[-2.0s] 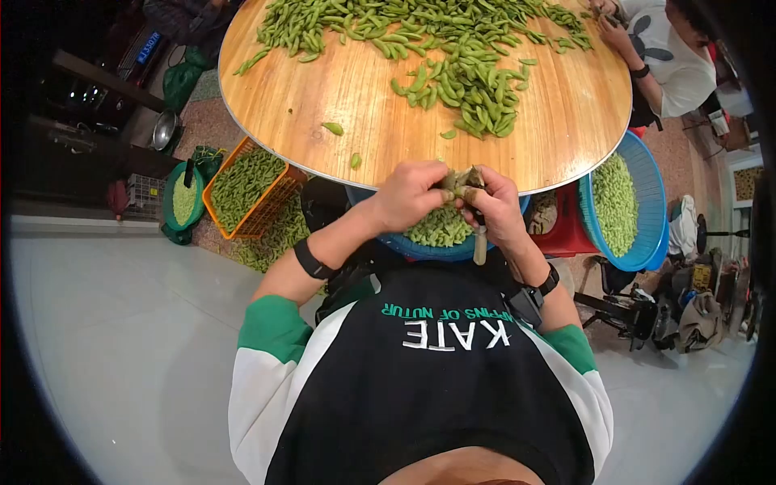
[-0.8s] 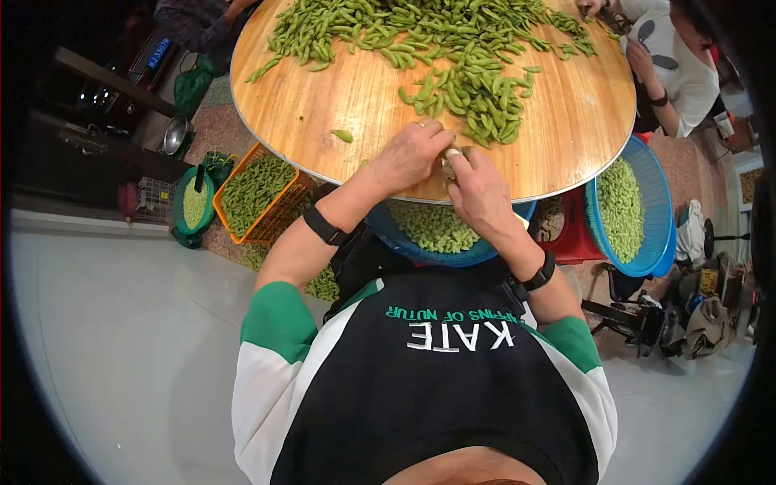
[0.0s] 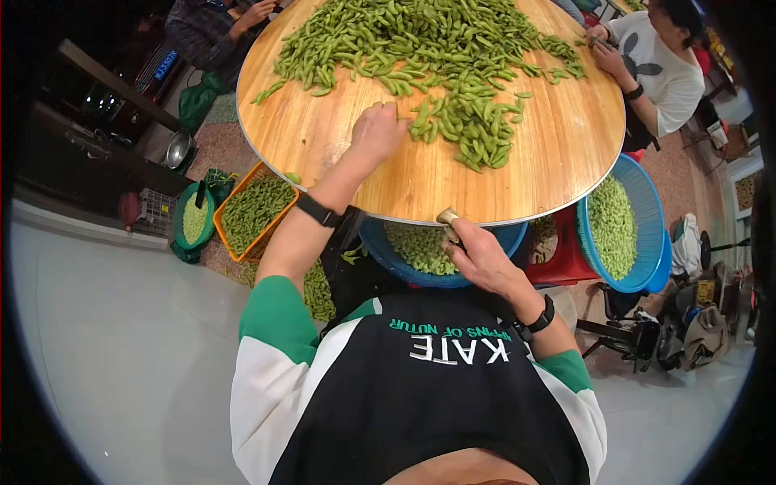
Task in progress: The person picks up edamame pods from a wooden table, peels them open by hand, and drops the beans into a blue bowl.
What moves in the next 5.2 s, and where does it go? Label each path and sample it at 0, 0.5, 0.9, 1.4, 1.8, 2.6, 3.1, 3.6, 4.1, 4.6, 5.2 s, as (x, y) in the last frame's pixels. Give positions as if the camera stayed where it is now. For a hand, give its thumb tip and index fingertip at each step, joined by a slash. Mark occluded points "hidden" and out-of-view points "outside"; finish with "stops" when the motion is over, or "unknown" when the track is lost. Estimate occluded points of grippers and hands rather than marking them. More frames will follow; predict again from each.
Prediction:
small knife with cream handle: (453, 236) (469, 251) (467, 257) (475, 262) (479, 265) (474, 250) (474, 227) (470, 263) (464, 247) (482, 251) (468, 258)
green edamame pod: (404, 122) (434, 167) (446, 193) (453, 199) (459, 192) (459, 196) (449, 206) (455, 211) hidden hidden (363, 194)
green edamame pod: hidden hidden hidden hidden hidden hidden hidden hidden hidden (418, 145) (448, 190)
left hand: (399, 121)/(392, 116) (431, 167)/(431, 173) (441, 190)/(442, 194) (442, 194)/(451, 195) (441, 202)/(439, 198) (445, 205)/(447, 200) (442, 219)/(434, 205) (445, 219)/(445, 206) (389, 154)/(392, 147) (422, 151)/(419, 151) (442, 192)/(442, 192)
right hand: (450, 249)/(448, 226) (460, 203)/(451, 180) (459, 209)/(446, 199) (467, 211)/(450, 197) (476, 203)/(468, 207) (463, 207)/(460, 201) (455, 224)/(461, 212) (456, 225)/(459, 216) (450, 251)/(452, 238) (471, 212)/(461, 189) (460, 208)/(446, 198)

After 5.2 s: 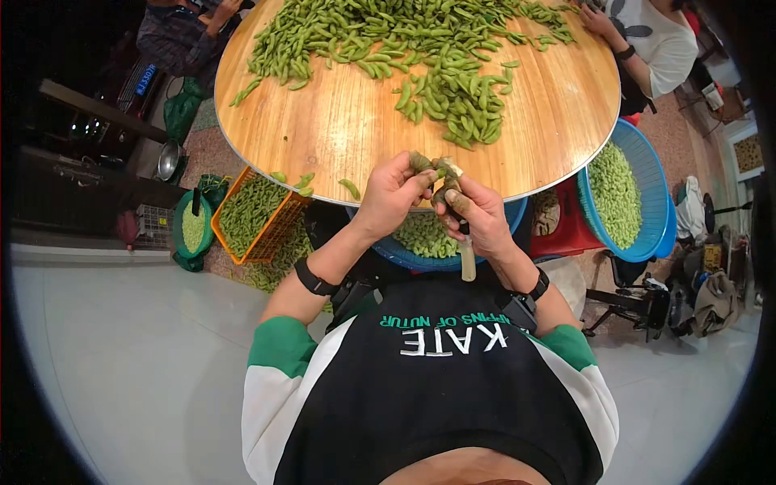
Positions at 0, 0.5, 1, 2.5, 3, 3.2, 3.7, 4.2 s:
small knife with cream handle: (466, 244) (476, 251) (475, 257) (465, 209) (461, 225) (466, 218) (469, 237) (461, 247)
green edamame pod: (438, 173) (446, 182) (444, 175) (395, 183) hidden hidden hidden (348, 176)
green edamame pod: hidden hidden hidden hidden (409, 96) (407, 99) (408, 107) (433, 175)
left hand: (432, 176)/(431, 176) (436, 180)/(442, 183) (437, 186)/(430, 183) (385, 194)/(394, 178) (408, 106)/(400, 95) (405, 114)/(403, 105) (410, 130)/(408, 128) (427, 177)/(429, 176)
right hand: (452, 192)/(437, 182) (463, 195)/(447, 183) (467, 191)/(455, 189) (452, 211)/(458, 195) (448, 228)/(449, 208) (451, 220)/(450, 197) (459, 184)/(447, 168) (450, 193)/(435, 179)

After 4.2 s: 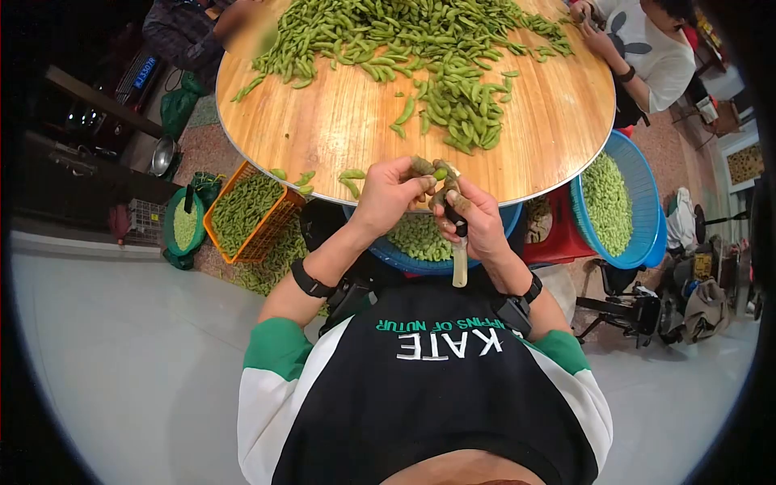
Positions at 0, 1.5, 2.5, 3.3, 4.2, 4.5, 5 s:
small knife with cream handle: (461, 247) (471, 239) (467, 243) (483, 257) (489, 198) (473, 201) (482, 205)
green edamame pod: (438, 175) (328, 152) stops
green edamame pod: (406, 112) (406, 112) (454, 166) (449, 185) (447, 179) (453, 192) (450, 212)
left hand: (430, 178)/(431, 177) (395, 118)/(391, 112) (437, 171)/(441, 169) (446, 187)/(444, 181) (438, 187)/(437, 198) (437, 203)/(439, 199) (437, 218)/(443, 215)
right hand: (452, 194)/(438, 180) (452, 208)/(441, 187) (464, 185)/(452, 165) (475, 194)/(465, 191) (461, 191)/(475, 167) (456, 198)/(463, 177) (465, 209)/(465, 196)

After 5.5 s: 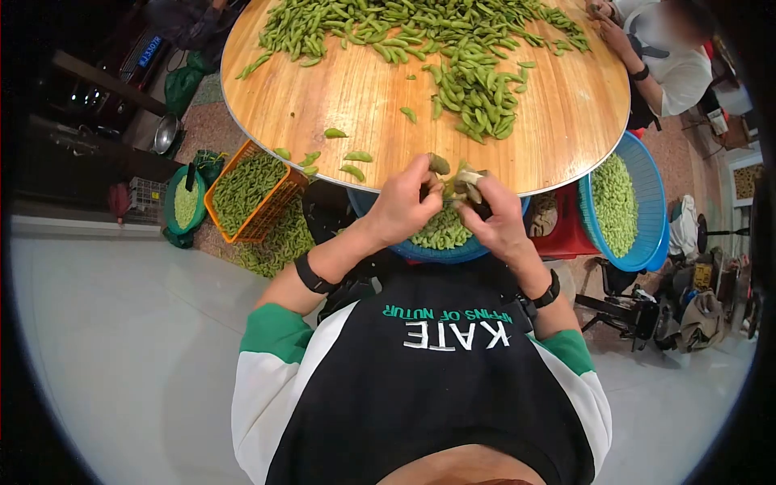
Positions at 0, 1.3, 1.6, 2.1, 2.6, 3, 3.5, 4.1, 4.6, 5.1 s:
small knife with cream handle: (480, 207) (483, 231) (481, 234) (486, 232) (479, 208) (490, 235) (474, 234) (483, 241) (487, 244) (481, 237)
green edamame pod: (453, 186) (322, 160) stops
green edamame pod: (409, 114) (430, 125) (458, 165) (460, 174) (383, 122) (384, 127) (385, 134) stops
green edamame pod: (435, 108) (435, 108) (435, 108) (435, 108) (435, 108) (433, 104) (455, 156) (462, 167) (470, 162) (469, 160)
left hand: (437, 192)/(434, 180) (422, 130)/(422, 128) (453, 165)/(452, 170) (453, 166)/(455, 172) (389, 133)/(389, 126) (425, 110)/(420, 106) (447, 164)/(450, 162) (451, 170)/(452, 171) (449, 173)/(448, 170) (457, 160)/(454, 173)
right hand: (462, 206)/(465, 185) (473, 183)/(461, 162) (472, 179)/(457, 170) (468, 188)/(461, 163) (458, 209)/(455, 193) (480, 193)/(469, 171) (467, 176)/(451, 157) (475, 181)/(461, 174) (486, 173)/(473, 164) (476, 178)/(466, 157)

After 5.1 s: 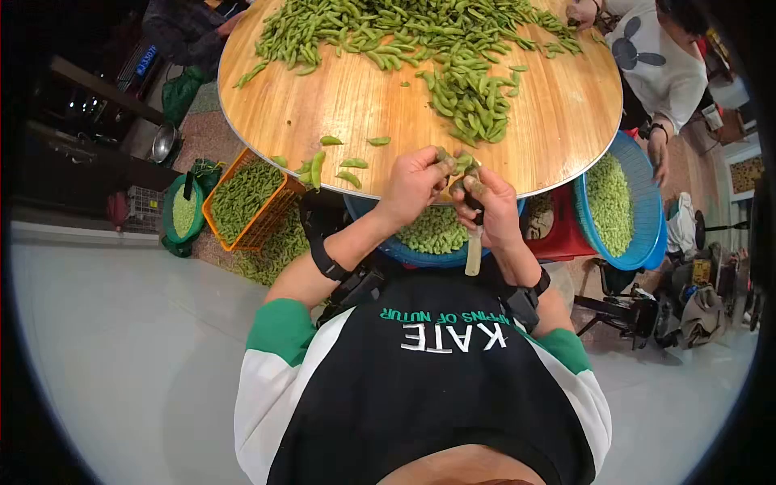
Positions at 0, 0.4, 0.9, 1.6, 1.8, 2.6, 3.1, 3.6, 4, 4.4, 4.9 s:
small knife with cream handle: (475, 239) (483, 191) (484, 226) (495, 235) (485, 226) (478, 231) (485, 240) (483, 238) (489, 194) (482, 208) (495, 232)
green edamame pod: (462, 164) (463, 170) (378, 173) hidden hidden hidden hidden hidden hidden hidden hidden
green edamame pod: hidden hidden hidden (435, 102) (452, 128) (463, 151) (461, 161) (469, 165) (473, 185) (465, 189) (457, 193)
left hand: (451, 164)/(447, 177) (454, 171)/(445, 168) (361, 183)/(368, 173) (426, 105)/(431, 98) (450, 134)/(450, 128) (452, 156)/(452, 154) (456, 170)/(462, 156) (455, 167)/(461, 175) (462, 194)/(460, 191) (447, 187)/(450, 183) (444, 188)/(453, 180)
right hand: (469, 181)/(459, 161) (470, 181)/(472, 156) (474, 220)/(469, 200) (484, 201)/(479, 176) (485, 170)/(473, 152) (475, 171)/(463, 162) (484, 174)/(475, 170) (477, 179)/(465, 163) (475, 186)/(481, 166) (469, 200)/(476, 190) (479, 203)/(479, 195)

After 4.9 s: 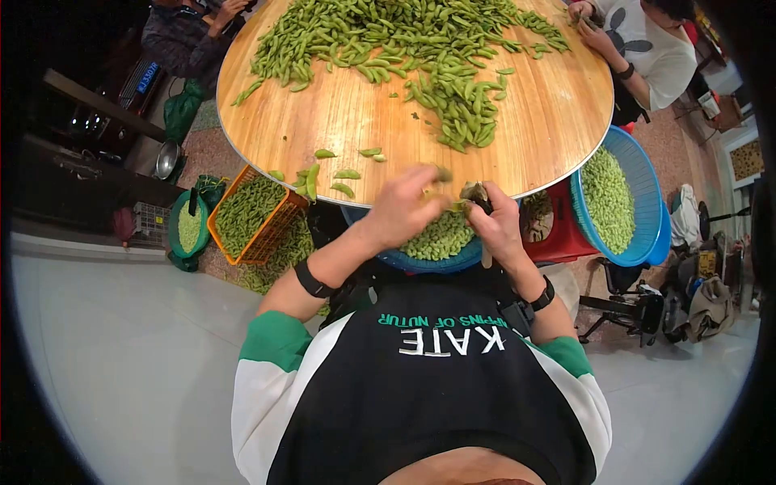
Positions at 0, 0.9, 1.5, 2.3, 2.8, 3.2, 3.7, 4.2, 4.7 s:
small knife with cream handle: (485, 234) (483, 234) (465, 226) (472, 213) (459, 238) (457, 252) (467, 254) (468, 256) (467, 238)
green edamame pod: (444, 198) (334, 140) hidden hidden hidden hidden hidden hidden hidden
green edamame pod: hidden hidden hidden (399, 91) (440, 168) (440, 175) (444, 185) (446, 181) (449, 178)
left hand: (430, 194)/(438, 185) (432, 211)/(436, 203) (334, 157)/(335, 145) (392, 97)/(393, 93) (429, 170)/(429, 161) (431, 188)/(437, 182) (430, 185)/(438, 184) (441, 194)/(432, 191) (437, 185)/(438, 192)
right hand: (467, 207)/(468, 199) (465, 212)/(466, 206) (452, 228)/(447, 216) (456, 213)/(454, 202) (455, 178)/(440, 165) (453, 193)/(436, 175) (459, 195)/(444, 189) (465, 193)/(457, 195) (451, 196)/(449, 175)

